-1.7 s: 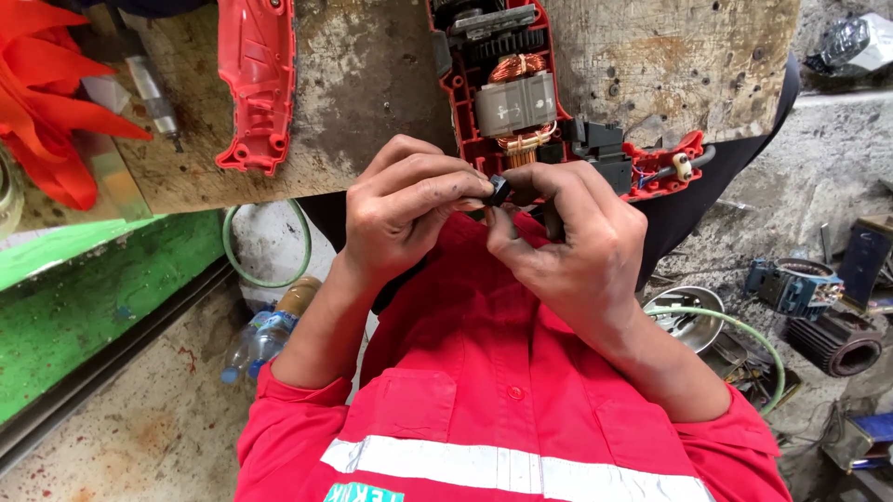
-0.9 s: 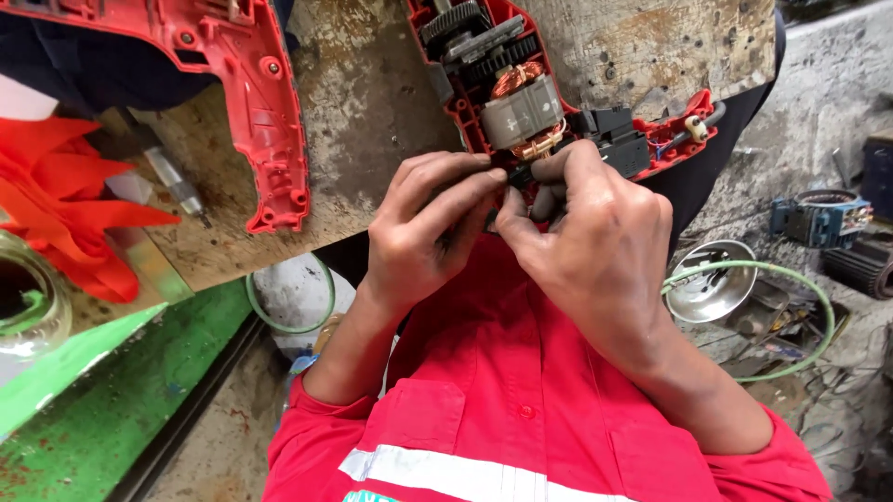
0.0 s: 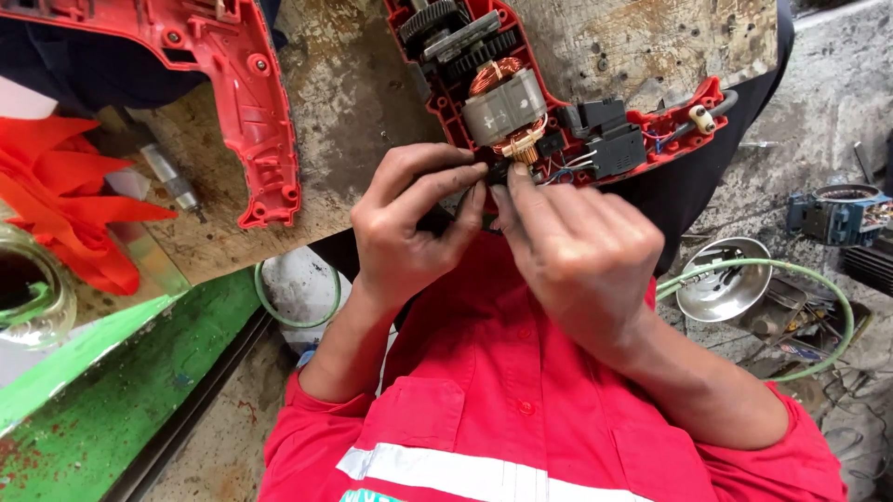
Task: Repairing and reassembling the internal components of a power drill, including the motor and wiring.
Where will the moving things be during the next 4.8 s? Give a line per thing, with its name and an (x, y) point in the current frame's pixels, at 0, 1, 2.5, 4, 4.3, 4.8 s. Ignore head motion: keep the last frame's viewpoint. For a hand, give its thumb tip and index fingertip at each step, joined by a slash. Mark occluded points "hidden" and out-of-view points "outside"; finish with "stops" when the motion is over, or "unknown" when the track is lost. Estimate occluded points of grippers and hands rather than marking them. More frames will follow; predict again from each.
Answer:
left hand: (480, 180)/(483, 172) (518, 181)/(429, 101) (515, 190)/(441, 99) (520, 204)/(443, 124) (533, 199)/(447, 120) (533, 198)/(441, 117)
right hand: (500, 184)/(514, 176) (607, 157)/(619, 114) (577, 194)/(554, 184) (540, 207)/(544, 190) (539, 210)/(537, 193) (544, 207)/(535, 188)

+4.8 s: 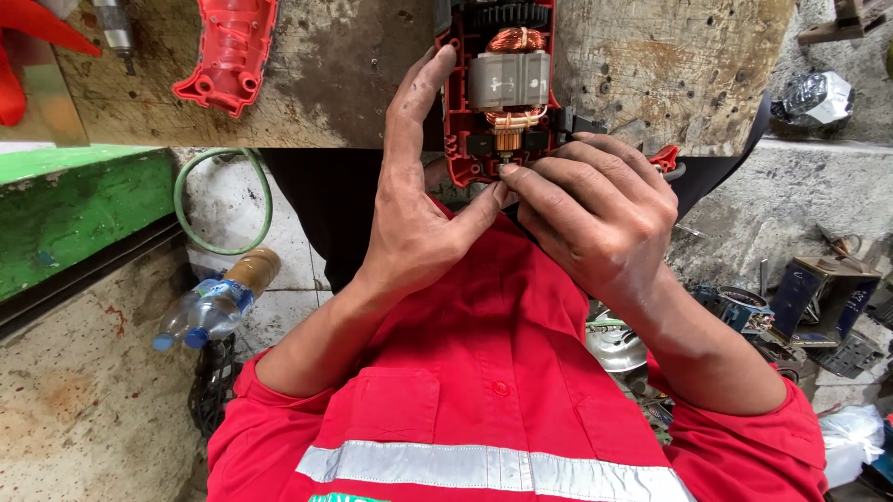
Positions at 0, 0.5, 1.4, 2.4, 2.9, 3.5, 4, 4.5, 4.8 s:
left hand: (503, 181)/(443, 57) (499, 180)/(452, 54) (493, 189)/(426, 73) (495, 186)/(436, 91) (494, 189)/(438, 92) (498, 183)/(441, 96) (501, 188)/(444, 93) (499, 184)/(448, 96) (499, 187)/(452, 95)
right hand: (511, 191)/(508, 169) (512, 188)/(517, 176) (508, 180)/(508, 173) (492, 192)/(501, 172) (507, 176)/(510, 174) (507, 191)/(506, 180) (510, 183)/(515, 178) stops

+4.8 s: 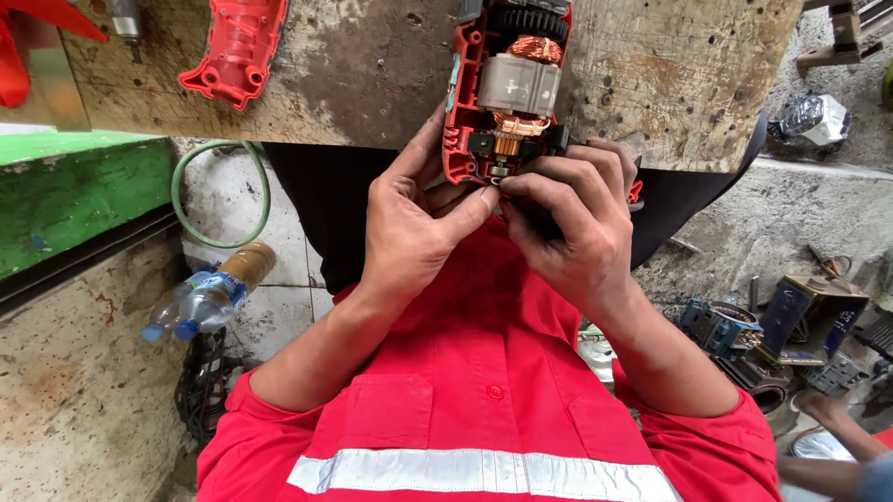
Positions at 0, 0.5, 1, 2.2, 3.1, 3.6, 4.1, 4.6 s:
right hand: (505, 190)/(512, 183) (504, 189)/(509, 183) (505, 189)/(510, 186) (506, 197)/(509, 184) (507, 184)/(519, 172) (512, 169)/(520, 177) (503, 180)/(505, 178) (510, 186)/(513, 177)

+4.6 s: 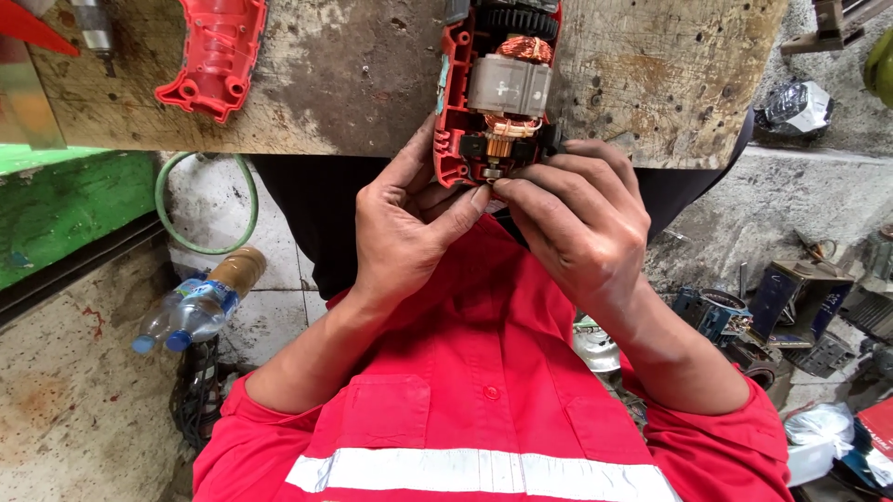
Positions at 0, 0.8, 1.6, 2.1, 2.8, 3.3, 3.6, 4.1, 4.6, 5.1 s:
open red drill body with motor: (509, 86) (507, 89) (505, 86) (506, 86) (503, 86) (502, 69) (498, 68) (496, 71) (494, 79) (494, 89)
left hand: (484, 198)/(443, 116) (481, 197)/(440, 114) (477, 190)/(443, 112) (472, 186)/(408, 72) (505, 66)/outside (502, 65)/outside (500, 73)/outside (500, 69)/outside (497, 72)/outside (494, 77)/outside
right hand: (500, 192)/(503, 184) (491, 187)/(497, 187) (495, 208)/(495, 186) (532, 210)/(594, 132) (524, 218)/(560, 150) (494, 162)/(520, 136) (490, 160)/(503, 145) (519, 149)/(537, 124) (483, 167)/(552, 82) (470, 175)/(548, 64)

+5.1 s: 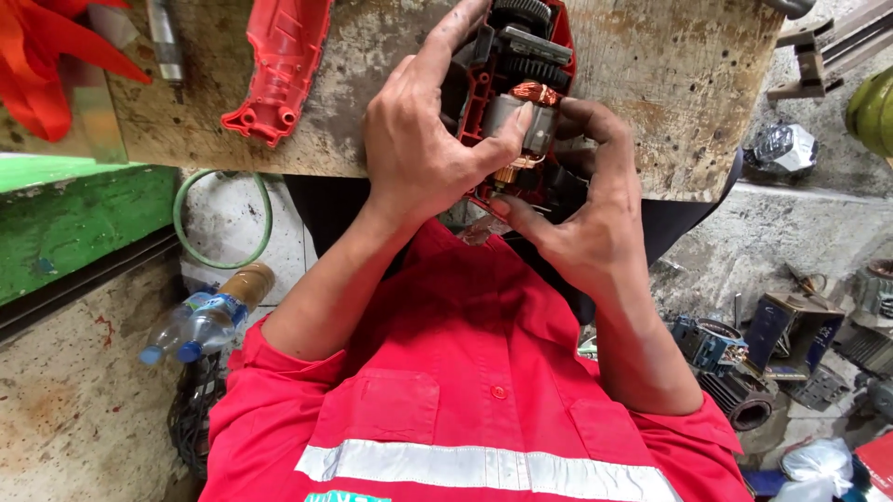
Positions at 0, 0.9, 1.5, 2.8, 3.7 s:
flat pale grey strip: (112, 24) (141, 61) (160, 87) (387, 93) (410, 67)
left hand: (519, 116)/(476, 4) (167, 112)/(127, 39) (250, 171)/(212, 146) (384, 147)/(400, 125) (478, 194)/(505, 162)
right hand: (494, 200)/(566, 108) (517, 238)/(592, 112) (520, 238)/(583, 122) (504, 161)/(499, 144) (474, 189)/(461, 171)

